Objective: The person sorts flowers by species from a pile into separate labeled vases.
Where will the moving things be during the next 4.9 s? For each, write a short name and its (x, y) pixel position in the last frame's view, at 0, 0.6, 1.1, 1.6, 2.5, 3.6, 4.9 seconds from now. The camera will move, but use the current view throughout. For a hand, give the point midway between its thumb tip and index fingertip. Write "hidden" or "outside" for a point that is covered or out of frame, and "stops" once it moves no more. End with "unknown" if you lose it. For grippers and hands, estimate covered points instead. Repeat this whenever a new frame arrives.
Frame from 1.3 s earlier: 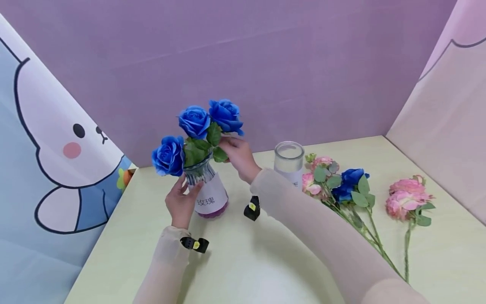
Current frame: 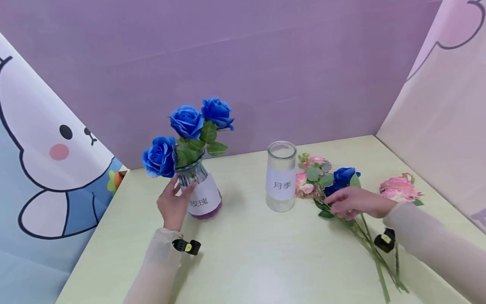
dark blue rose: (334, 191) (334, 191) (338, 194) (348, 177) (355, 181) (308, 185) hidden
right hand: (326, 207) (348, 209) (343, 211) (344, 193) (339, 188) (286, 184) unknown

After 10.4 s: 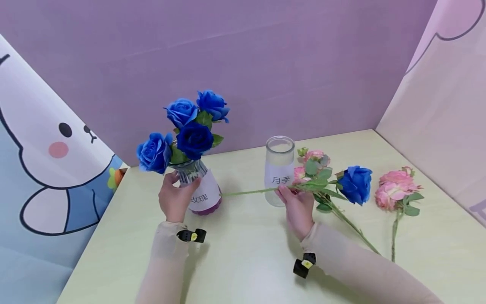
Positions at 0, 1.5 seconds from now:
bright blue rose: (339, 186) (250, 53)
right hand: (282, 185) (220, 99)

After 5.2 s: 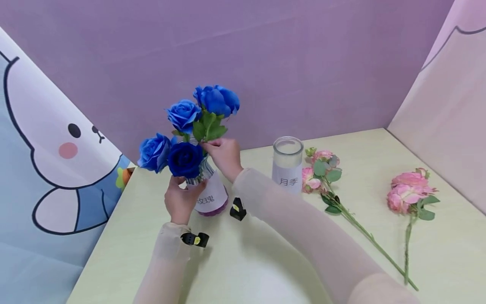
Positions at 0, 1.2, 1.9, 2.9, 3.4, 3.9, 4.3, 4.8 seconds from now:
long pink rose sprig with bud: (327, 186) (327, 186) (327, 186) (327, 186) (330, 187) (330, 185) (326, 183) (338, 167)
left hand: (192, 178) (220, 184) (278, 161) (286, 159) stops
right hand: (200, 146) (261, 200) (348, 196) (339, 206) (343, 214) (341, 211) (335, 210) (332, 194)

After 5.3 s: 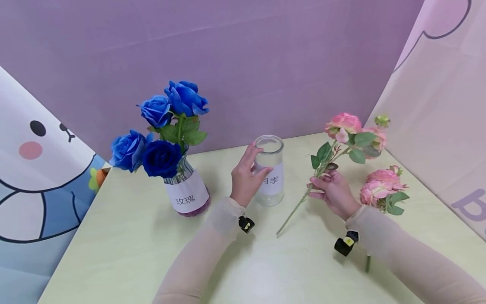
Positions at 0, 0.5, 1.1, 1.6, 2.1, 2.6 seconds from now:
long pink rose sprig with bud: (338, 155) (357, 172) (402, 139) (422, 96) (409, 66) (356, 46)
right hand: (312, 177) (327, 176) (362, 144) (377, 102) (361, 81) (313, 79)

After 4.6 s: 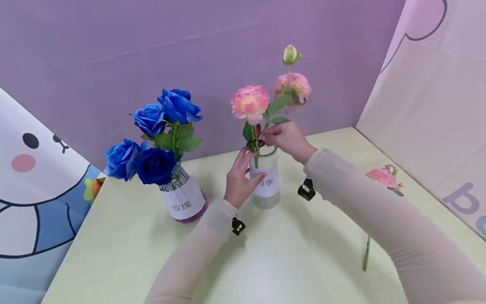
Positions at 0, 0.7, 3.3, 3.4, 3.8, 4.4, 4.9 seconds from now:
pink rose sprig with clustered blooms: (384, 181) (384, 181) (372, 197) (369, 195) (356, 184) (344, 176) (354, 152)
right hand: (261, 137) (270, 130) (364, 214) (363, 212) (341, 193) (322, 179) (329, 152)

